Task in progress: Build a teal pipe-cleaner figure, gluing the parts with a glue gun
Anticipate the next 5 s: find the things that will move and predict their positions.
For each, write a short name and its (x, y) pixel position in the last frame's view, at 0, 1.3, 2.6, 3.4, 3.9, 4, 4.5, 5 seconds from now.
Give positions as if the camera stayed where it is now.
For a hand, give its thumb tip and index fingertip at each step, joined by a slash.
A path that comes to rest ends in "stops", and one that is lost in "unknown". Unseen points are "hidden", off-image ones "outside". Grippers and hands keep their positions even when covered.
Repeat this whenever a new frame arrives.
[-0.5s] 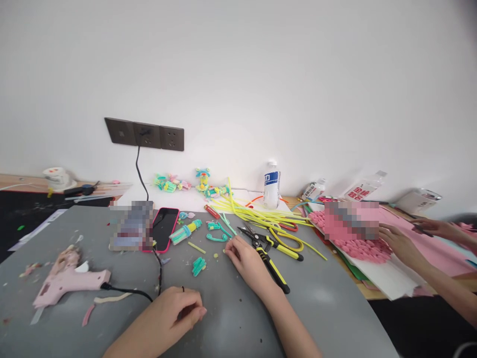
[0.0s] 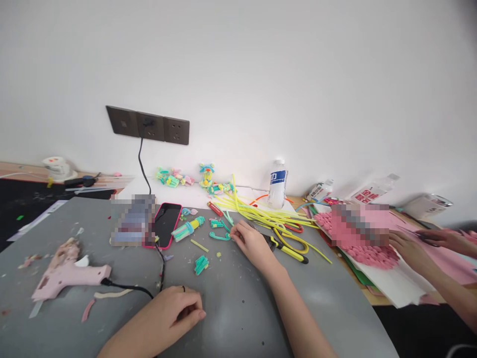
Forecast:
black and yellow pliers: (277, 246) (277, 246) (277, 246) (277, 246) (277, 246) (277, 246) (267, 247) (274, 263)
left hand: (203, 311)/(191, 328) (202, 312)/(193, 329) (200, 313)/(193, 329) (198, 314)/(193, 330) (198, 314)/(193, 329) (198, 314)/(193, 330) (199, 305)/(196, 322) (235, 304)/(235, 268)
right hand: (234, 234)/(232, 238) (230, 235)/(228, 238) (222, 246)/(221, 252) (212, 231)/(211, 236) (211, 235)/(211, 240) (212, 234)/(213, 238) (265, 255)/(275, 261) (280, 283)/(278, 283)

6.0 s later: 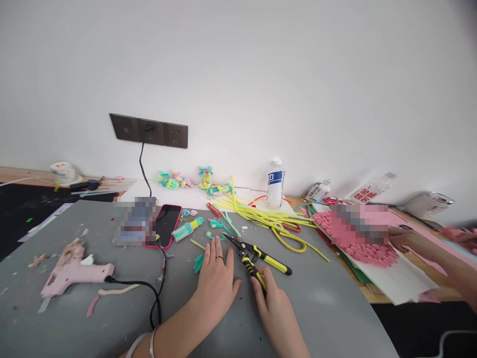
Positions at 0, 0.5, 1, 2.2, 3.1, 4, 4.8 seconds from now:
teal and yellow pipe-cleaner body: (187, 229) (187, 229) (189, 229) (175, 230) (186, 237) (181, 242) (181, 242)
yellow pipe cleaner: hidden hidden hidden hidden hidden (264, 218) (231, 261)
left hand: (237, 278)/(230, 249) (236, 276)/(230, 248) (200, 253)/(199, 235) (190, 243)/(181, 240) (184, 245)/(177, 241) (216, 257)/(213, 263) (238, 270)/(235, 290)
right hand: (255, 278)/(251, 278) (253, 278)/(251, 278) (252, 279)/(257, 282) (269, 265)/(271, 268) (268, 263)/(269, 272) (278, 218)/(272, 224) (242, 281)/(233, 282)

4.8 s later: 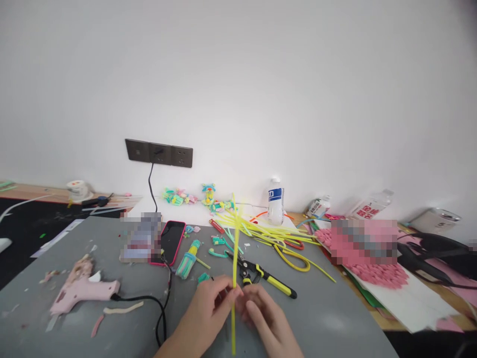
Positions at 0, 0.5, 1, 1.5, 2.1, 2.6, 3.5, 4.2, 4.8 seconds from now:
yellow pipe cleaner: (235, 278) (241, 269) (218, 263) (221, 263) (214, 256) (215, 257) (217, 248) (212, 245) (189, 223)
red and yellow scissors: (288, 251) (288, 251) (288, 251) (288, 251) (287, 249) (292, 245) (295, 258) (307, 260) (312, 269)
left hand: (241, 288)/(239, 309) (231, 285)/(231, 300) (216, 271)/(220, 279) (220, 277)/(223, 279) (214, 274)/(216, 279) (215, 276)/(217, 280) (211, 269)/(214, 273) (210, 266)/(209, 270) (194, 257)/(195, 253)
right hand: (246, 299)/(237, 302) (252, 257)/(240, 266) (259, 261)/(249, 258) (262, 272)/(253, 272) (291, 254)/(290, 252) (301, 229)/(302, 233) (321, 267)/(305, 264) (325, 281)/(317, 289) (305, 282)/(296, 282)

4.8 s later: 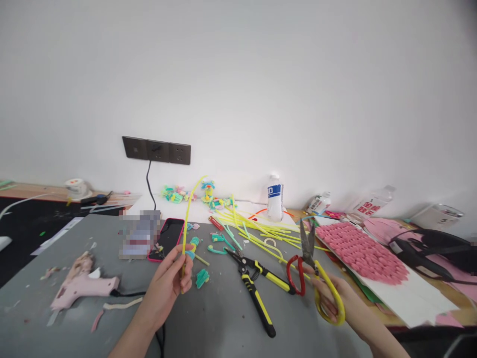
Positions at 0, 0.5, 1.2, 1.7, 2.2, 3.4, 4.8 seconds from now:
yellow pipe cleaner: (186, 221) (190, 224) (212, 246) (232, 277) (227, 256) (203, 237) (222, 264)
red and yellow scissors: (310, 266) (337, 266) (282, 287) (264, 259) (249, 242) (241, 279) (264, 236)
left hand: (191, 254)/(193, 250) (185, 257)/(191, 252) (201, 261)/(209, 268) (214, 277)/(218, 291) (222, 271)/(214, 293) (202, 257)/(204, 266) (227, 269)/(235, 275)
right hand: (303, 278)/(295, 279) (312, 266)/(309, 267) (279, 309)/(276, 302) (247, 276)/(258, 272) (230, 251)/(240, 259) (252, 273)/(242, 318) (255, 238)/(253, 242)

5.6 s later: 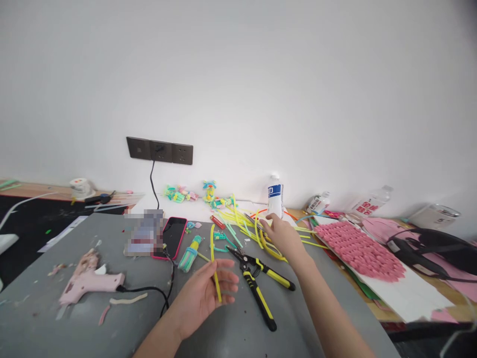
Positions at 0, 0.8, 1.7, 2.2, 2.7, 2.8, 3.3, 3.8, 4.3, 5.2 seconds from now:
yellow pipe cleaner: (214, 265) (237, 281) (227, 301) (224, 277) (226, 287) (226, 287) (229, 273) (232, 275) stops
left hand: (219, 261)/(230, 267) (218, 269)/(219, 270) (223, 312)/(210, 285) (216, 272)/(217, 285) (226, 297)/(221, 312) (227, 297)/(221, 313) (219, 283)/(221, 279) (217, 283)/(227, 277) (216, 285)/(225, 278) (220, 287)/(222, 277)
right hand: (258, 220)/(261, 223) (233, 278)/(223, 280) (228, 291)/(224, 290) (228, 270)/(226, 268) (225, 280)/(222, 276) (224, 280)/(222, 277) (230, 268)/(231, 267) (232, 271)/(234, 271) stops

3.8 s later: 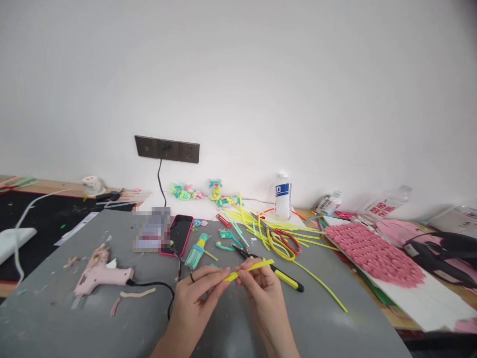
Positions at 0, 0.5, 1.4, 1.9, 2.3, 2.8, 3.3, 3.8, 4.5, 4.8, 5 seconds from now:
yellow pipe cleaner: (240, 272) (240, 275) (238, 274) (235, 279) (236, 281) (228, 275) (232, 282) (232, 297) (227, 258) (231, 274) (231, 292)
left hand: (224, 281)/(234, 274) (223, 282)/(232, 275) (228, 284)/(229, 275) (231, 285)/(227, 288) (226, 278)/(227, 282) (228, 273)/(228, 276) (237, 280)/(233, 295) (237, 312)/(234, 317) (232, 263)/(230, 266) (233, 278)/(227, 293) (234, 296)/(227, 312)
right hand: (240, 269)/(242, 269) (239, 271)/(241, 272) (243, 271)/(241, 271) (237, 276)/(234, 273) (237, 280)/(238, 282) (232, 278)/(235, 280) (232, 287)/(238, 292) (232, 295)/(237, 293) (234, 266)/(243, 275) (236, 272)/(243, 276) (234, 290)/(239, 284)

